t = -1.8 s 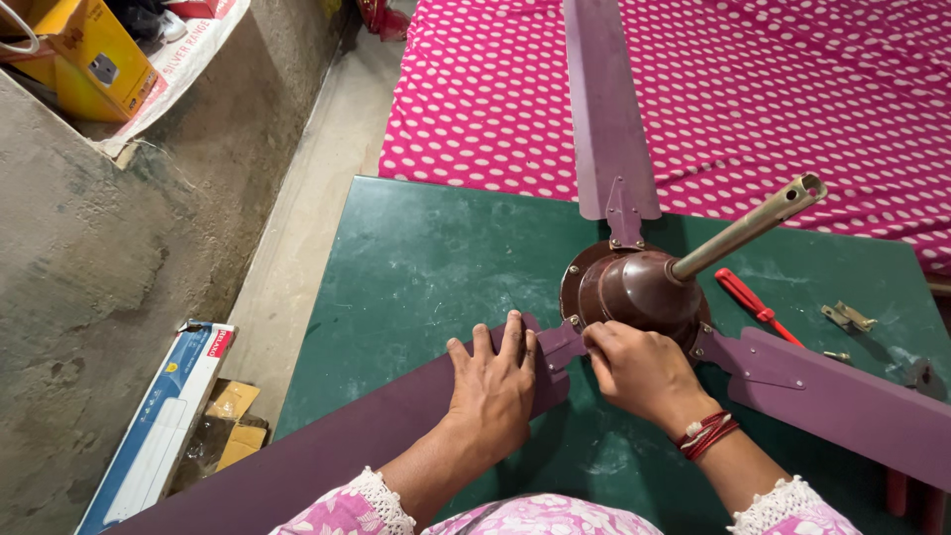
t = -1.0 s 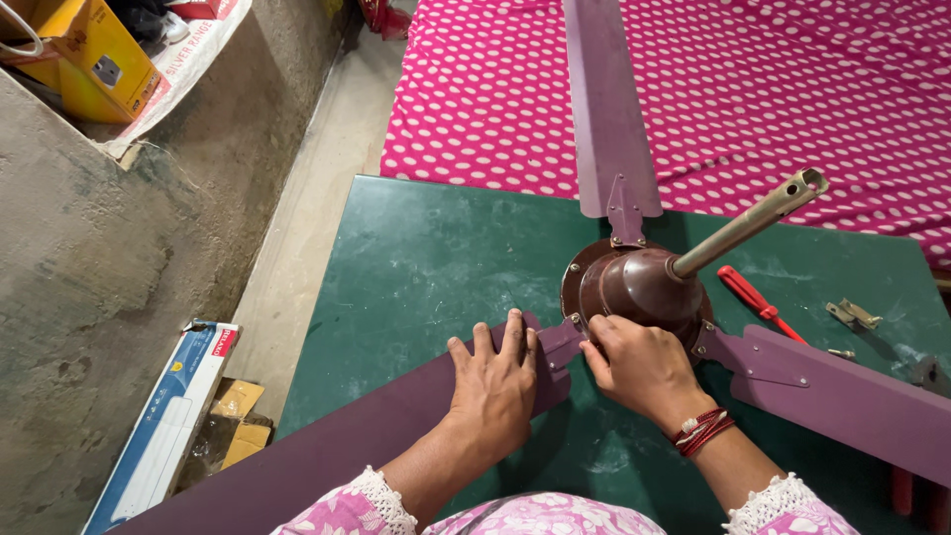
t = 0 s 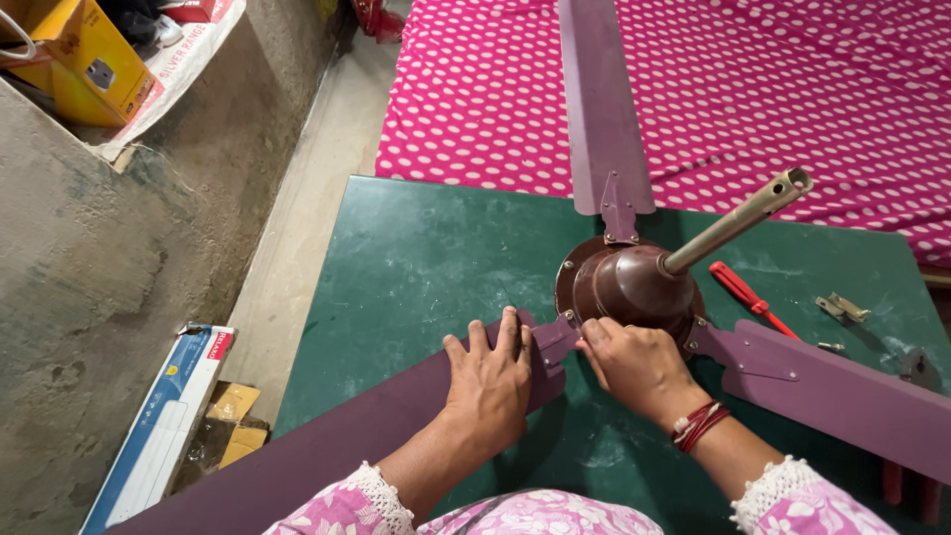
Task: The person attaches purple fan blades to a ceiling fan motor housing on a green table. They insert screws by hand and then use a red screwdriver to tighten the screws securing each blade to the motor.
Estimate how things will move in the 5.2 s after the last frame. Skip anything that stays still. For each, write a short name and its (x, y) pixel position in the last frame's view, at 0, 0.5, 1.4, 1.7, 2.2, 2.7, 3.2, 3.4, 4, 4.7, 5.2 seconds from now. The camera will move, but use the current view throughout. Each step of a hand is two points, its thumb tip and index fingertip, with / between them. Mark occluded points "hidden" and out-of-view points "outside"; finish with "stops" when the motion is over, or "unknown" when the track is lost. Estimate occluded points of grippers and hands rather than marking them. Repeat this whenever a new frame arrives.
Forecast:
left hand: (511, 415)/(520, 324) (510, 415)/(521, 324) (509, 415)/(521, 322) (510, 418)/(521, 323) (511, 418)/(521, 323) (510, 420)/(521, 323) (509, 417)/(521, 323) (511, 417)/(520, 322) (580, 340)/(571, 337) (582, 375)/(568, 318) (547, 394)/(536, 302)
right hand: (580, 345)/(590, 336) (585, 344)/(588, 330) (592, 349)/(585, 334) (587, 345)/(591, 336) (583, 344)/(588, 333) (590, 344)/(586, 335) (585, 346)/(591, 334) (588, 372)/(597, 343) (599, 368)/(592, 332) (600, 365)/(588, 327) (606, 362)/(590, 323)

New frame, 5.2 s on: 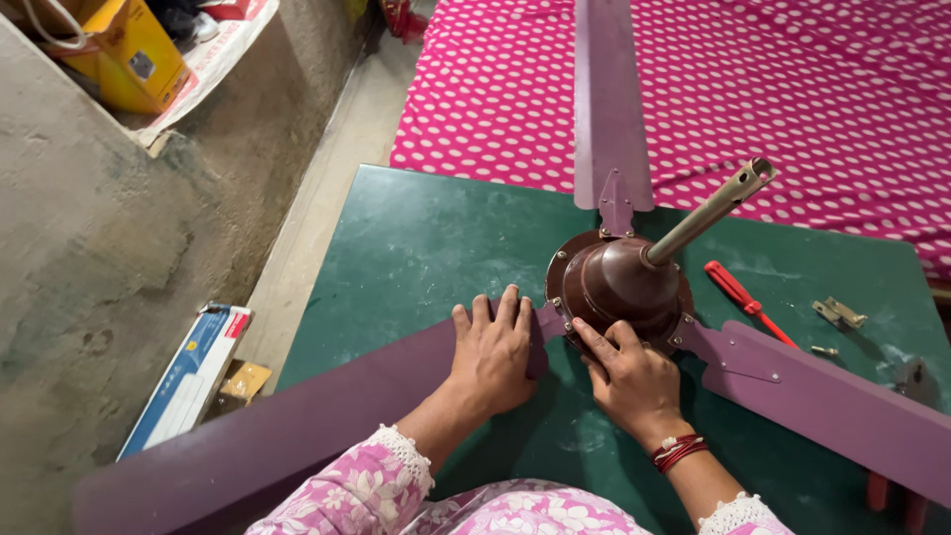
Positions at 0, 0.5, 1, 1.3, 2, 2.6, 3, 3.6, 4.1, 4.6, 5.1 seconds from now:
left hand: (526, 389)/(520, 298) (534, 388)/(521, 298) (536, 392)/(524, 299) (537, 390)/(527, 297) (556, 306)/(546, 310) (561, 303)/(556, 301) (562, 304)/(550, 305) stops
right hand: (587, 361)/(572, 320) (578, 325)/(561, 301) (562, 303)/(554, 295) (562, 304)/(554, 294) (581, 349)/(578, 321) stops

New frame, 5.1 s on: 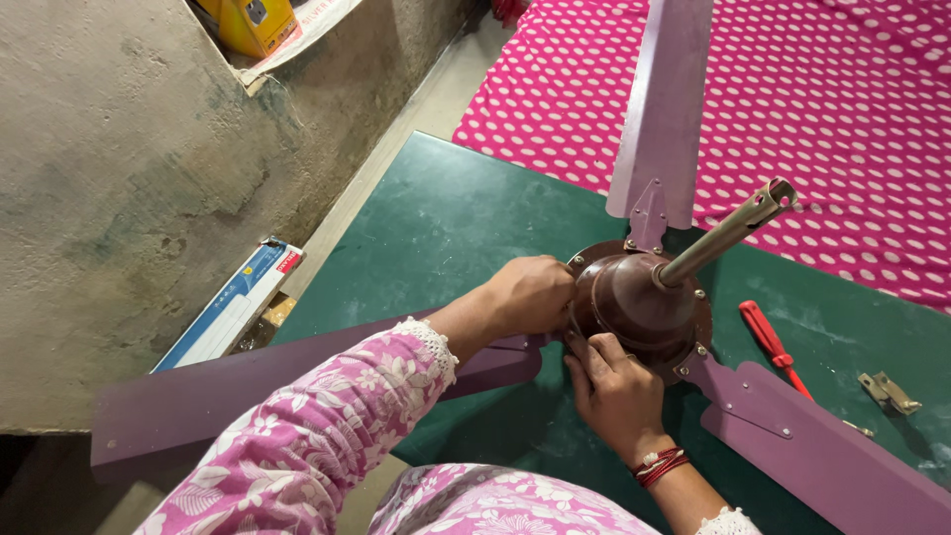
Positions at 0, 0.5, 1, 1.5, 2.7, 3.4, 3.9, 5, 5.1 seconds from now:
left hand: (564, 309)/(553, 304) (543, 325)/(542, 314) (541, 327)/(544, 310) (550, 329)/(558, 314) (549, 319)/(560, 314) (554, 325)/(555, 305) (561, 320)/(559, 305) stops

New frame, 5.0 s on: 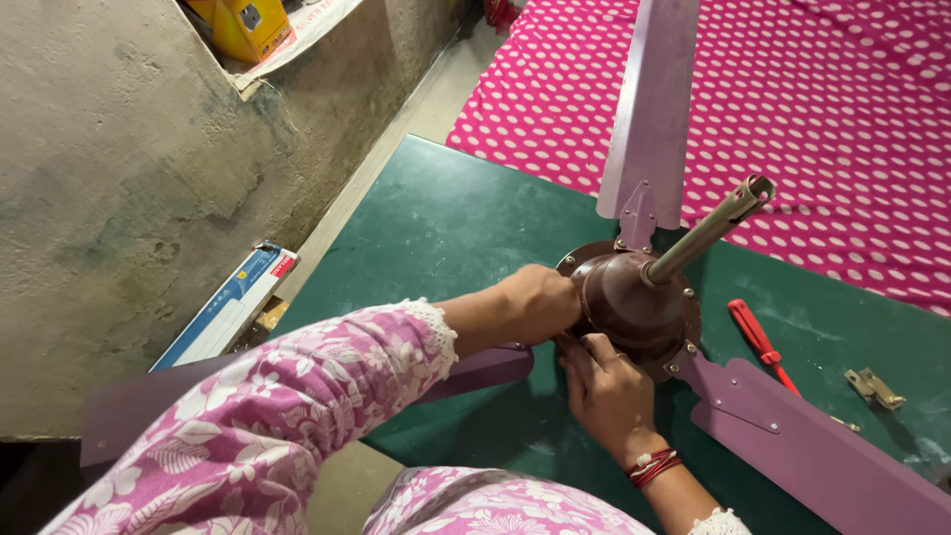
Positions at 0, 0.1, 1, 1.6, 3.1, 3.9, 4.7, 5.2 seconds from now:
left hand: (549, 325)/(549, 320) (555, 326)/(551, 306) (451, 405)/(489, 308) (452, 404)/(491, 310) (456, 405)/(494, 311) stops
right hand: (569, 362)/(560, 338) (569, 363)/(564, 336) (561, 376)/(563, 344) (550, 321)/(561, 322) (564, 324)/(564, 315) (564, 331)/(564, 325) (562, 329)/(562, 318) (552, 344)/(558, 328)

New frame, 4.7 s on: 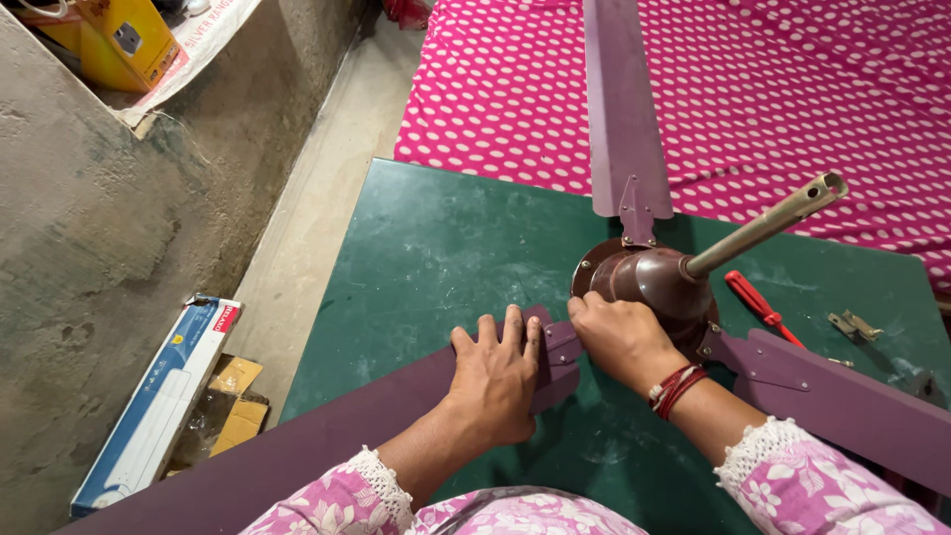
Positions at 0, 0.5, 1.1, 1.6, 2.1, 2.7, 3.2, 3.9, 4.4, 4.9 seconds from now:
red screwdriver: (768, 314) (768, 314) (768, 314) (768, 314) (757, 304) (739, 283) (876, 201) (838, 207) (763, 220) (751, 227)
left hand: (518, 424)/(528, 318) (518, 427)/(526, 318) (518, 427)/(528, 319) (525, 431)/(530, 323) (534, 420)/(532, 328) (573, 432)/(542, 345) (581, 427)/(550, 342) (623, 331)/(617, 319) (582, 384)/(552, 283) (578, 384)/(561, 287)
right hand: (590, 320)/(587, 310) (590, 337)/(592, 321) (584, 315)/(587, 312) (627, 348)/(628, 338) (763, 300)/(770, 286) (726, 292)/(730, 268) (872, 192)/(873, 176) (795, 200)/(793, 154) (685, 262)/(676, 253) (682, 263)/(669, 253)

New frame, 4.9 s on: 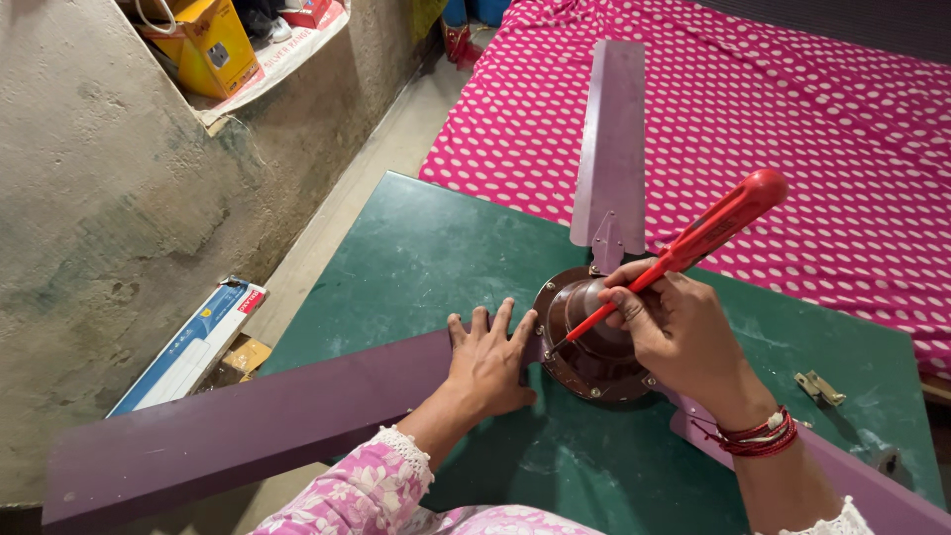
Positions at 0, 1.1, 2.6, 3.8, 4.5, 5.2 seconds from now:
red screwdriver: (664, 265) (653, 262) stops
left hand: (528, 404)/(530, 309) (517, 393)/(530, 310) (519, 392)/(530, 308) (518, 388)/(531, 307) (518, 389)/(530, 309) (519, 424)/(508, 301)
right hand: (617, 295)/(609, 284) (615, 300)/(602, 285) (610, 297)/(598, 287) (580, 320)/(574, 310) (581, 321)/(585, 303) (581, 329)/(581, 307)

